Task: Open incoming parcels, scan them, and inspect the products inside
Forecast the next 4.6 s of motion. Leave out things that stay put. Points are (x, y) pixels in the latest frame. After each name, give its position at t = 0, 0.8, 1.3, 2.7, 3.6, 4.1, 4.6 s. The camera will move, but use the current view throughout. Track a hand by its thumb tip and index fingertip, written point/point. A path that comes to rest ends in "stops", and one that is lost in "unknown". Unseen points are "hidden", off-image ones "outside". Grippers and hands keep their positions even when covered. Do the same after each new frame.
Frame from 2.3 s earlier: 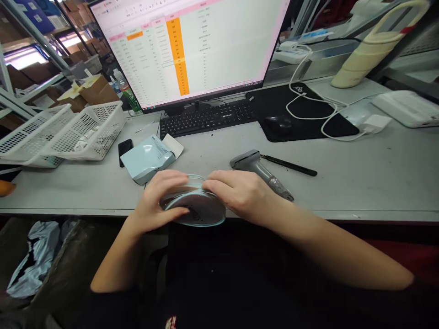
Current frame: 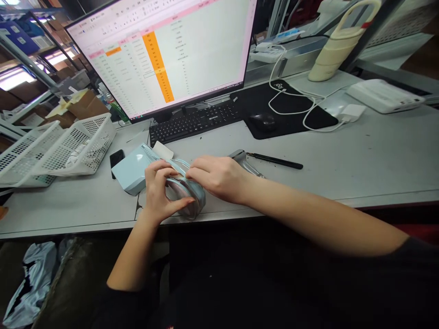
round clear pouch with light blue trim: (185, 190) (194, 189) (190, 190) (205, 210) (203, 218) (198, 215) (196, 201)
left hand: (195, 196)/(176, 175) (200, 201)/(189, 182) (204, 206)/(183, 171) (203, 215)/(200, 196) (194, 224)/(190, 218) (175, 187)/(192, 189) (215, 232)/(186, 190)
right hand: (193, 173)/(191, 176) (202, 175)/(198, 180) (191, 170)/(192, 172) (215, 203)/(213, 207) (213, 215)/(220, 228) (214, 220)/(216, 231) (211, 204)/(208, 207)

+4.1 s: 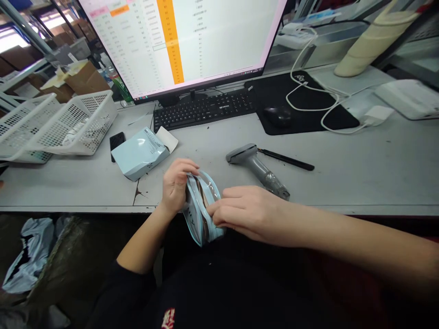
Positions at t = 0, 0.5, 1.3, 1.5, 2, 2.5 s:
round clear pouch with light blue trim: (203, 207) (202, 193) (191, 176) (185, 172) (185, 177) (163, 186)
left hand: (181, 177)/(198, 180) (220, 227)/(192, 180) (206, 195)/(186, 169) (183, 181)/(187, 165) (179, 192)/(177, 192) (143, 184)/(138, 179)
right hand: (221, 215)/(221, 225) (219, 198)/(215, 201) (200, 175)/(204, 180) (187, 167)/(192, 172) (197, 153)/(202, 156) (228, 129)/(227, 136)

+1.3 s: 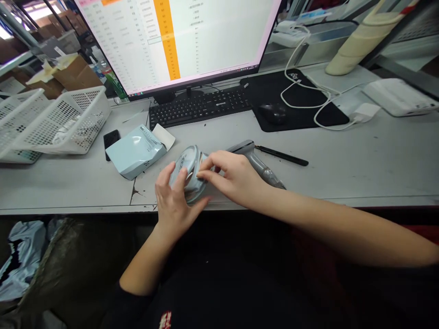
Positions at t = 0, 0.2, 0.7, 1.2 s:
round clear pouch with light blue trim: (190, 174) (183, 170) (183, 176) (161, 184)
left hand: (205, 193)/(185, 166) (182, 179)/(186, 162) (177, 190)/(176, 190) (141, 183)/(134, 179)
right hand: (199, 172)/(203, 178) (185, 165)/(191, 170) (195, 151)/(200, 154) (225, 126)/(224, 133)

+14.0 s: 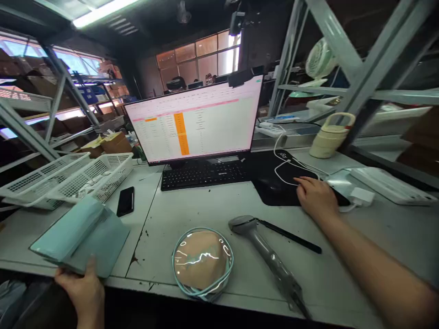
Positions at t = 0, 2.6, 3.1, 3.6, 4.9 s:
light blue product box: (82, 236) hidden hidden (69, 222) (67, 222)
black computer mouse: (304, 187) (286, 184) (283, 184) (278, 184) (276, 186)
right hand: (300, 185)/(292, 179) (271, 185)/(273, 176) (273, 183)/(273, 176) (272, 184)/(272, 178) (271, 185)/(268, 179)

